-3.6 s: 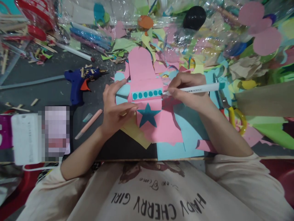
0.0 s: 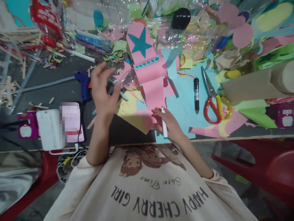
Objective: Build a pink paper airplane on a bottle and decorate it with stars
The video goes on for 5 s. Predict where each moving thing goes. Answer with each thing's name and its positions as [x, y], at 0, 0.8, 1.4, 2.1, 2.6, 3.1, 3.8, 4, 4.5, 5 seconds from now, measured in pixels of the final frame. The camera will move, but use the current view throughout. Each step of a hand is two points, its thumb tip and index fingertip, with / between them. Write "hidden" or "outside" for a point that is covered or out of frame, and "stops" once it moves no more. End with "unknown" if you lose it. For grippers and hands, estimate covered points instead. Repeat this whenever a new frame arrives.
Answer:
pink paper and bottle airplane: [149, 71] [150, 76] [152, 82] [153, 86] stops
white marker with teal end: [164, 123] [158, 130] [164, 114] [169, 113] [165, 122] [172, 115] [157, 108] [158, 109] [167, 109] [172, 111]
left hand: [122, 83]/[116, 71] [141, 110]/[147, 102] [145, 114]/[147, 102] [150, 114]/[147, 98] [147, 110]/[146, 98] [151, 113]/[145, 99] [147, 111]/[145, 99] [148, 111]/[145, 98] [151, 113]/[145, 98] [150, 114]/[145, 98]
right hand: [153, 124]/[149, 113] [147, 128]/[144, 121] [154, 115]/[151, 108] [159, 116]/[157, 111] [153, 123]/[149, 116] [162, 111]/[159, 110] [147, 106]/[149, 110] [148, 107]/[151, 112] [158, 107]/[161, 112] [163, 107]/[166, 112]

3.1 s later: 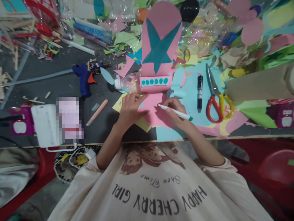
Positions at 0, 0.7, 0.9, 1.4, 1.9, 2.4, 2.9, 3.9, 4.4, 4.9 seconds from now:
white marker with teal end: [175, 112] [159, 105] [160, 106] [169, 107] [175, 108] [181, 112] [177, 111] [166, 122] [161, 127] [172, 115]
right hand: [165, 109]/[161, 108] [149, 103]/[151, 108] [150, 104]/[152, 109] [161, 104]/[163, 110] [166, 104]/[168, 109] [172, 106]/[170, 109] [168, 106]/[167, 108] [159, 117]/[158, 119] [153, 125]/[152, 126] [162, 112]/[159, 113]

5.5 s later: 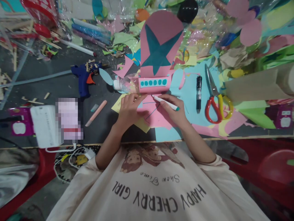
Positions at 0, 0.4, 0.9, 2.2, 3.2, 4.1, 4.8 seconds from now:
white marker with teal end: [165, 103] [164, 105] [162, 113] [164, 123] [168, 110] [177, 125] [155, 114]
left hand: [151, 111]/[146, 95] [151, 111]/[145, 95] [149, 108]/[145, 95] [148, 109]/[145, 95] [149, 109]/[145, 95] [149, 110]/[145, 95] [146, 108]/[146, 96]
right hand: [159, 102]/[156, 100] [158, 103]/[155, 102] [155, 112]/[151, 112] [158, 122]/[154, 122] [160, 110]/[157, 108] [169, 124]/[166, 121] [150, 113]/[145, 111]

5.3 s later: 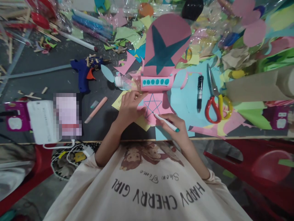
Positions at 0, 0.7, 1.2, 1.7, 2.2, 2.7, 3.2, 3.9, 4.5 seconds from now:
white marker with teal end: [166, 122] [177, 128] [176, 127] [182, 122] [168, 101] [167, 103] [169, 103] stops
left hand: [150, 107]/[147, 93] [150, 108]/[146, 93] [150, 108]/[146, 93] [151, 108]/[146, 93] [149, 107]/[146, 94] [144, 106]/[147, 94] stops
right hand: [160, 122]/[157, 119] [171, 126]/[168, 123] [169, 124]/[166, 122] [176, 119]/[173, 117] [162, 99]/[160, 98] [160, 101]/[157, 100] [162, 101]/[159, 101] stops

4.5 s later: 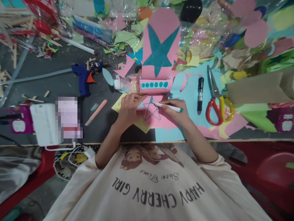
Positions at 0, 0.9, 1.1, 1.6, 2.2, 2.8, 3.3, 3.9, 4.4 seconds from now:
right hand: [161, 105]/[157, 105] [161, 103]/[159, 103] [161, 105]/[158, 106] [163, 104]/[159, 105] [160, 106]/[157, 106] [163, 106]/[160, 107] [160, 107]/[157, 109] [160, 105]/[157, 107] [158, 110]/[158, 115]

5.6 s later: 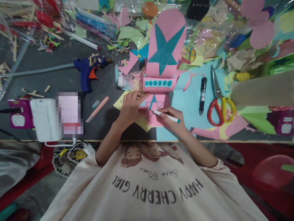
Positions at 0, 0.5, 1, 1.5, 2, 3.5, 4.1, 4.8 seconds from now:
right hand: [159, 114]/[157, 115] [157, 119]/[155, 120] [161, 115]/[157, 116] [158, 118]/[156, 120] [161, 115]/[158, 118] [165, 118]/[163, 114] [160, 119]/[158, 119] [160, 119]/[159, 118]

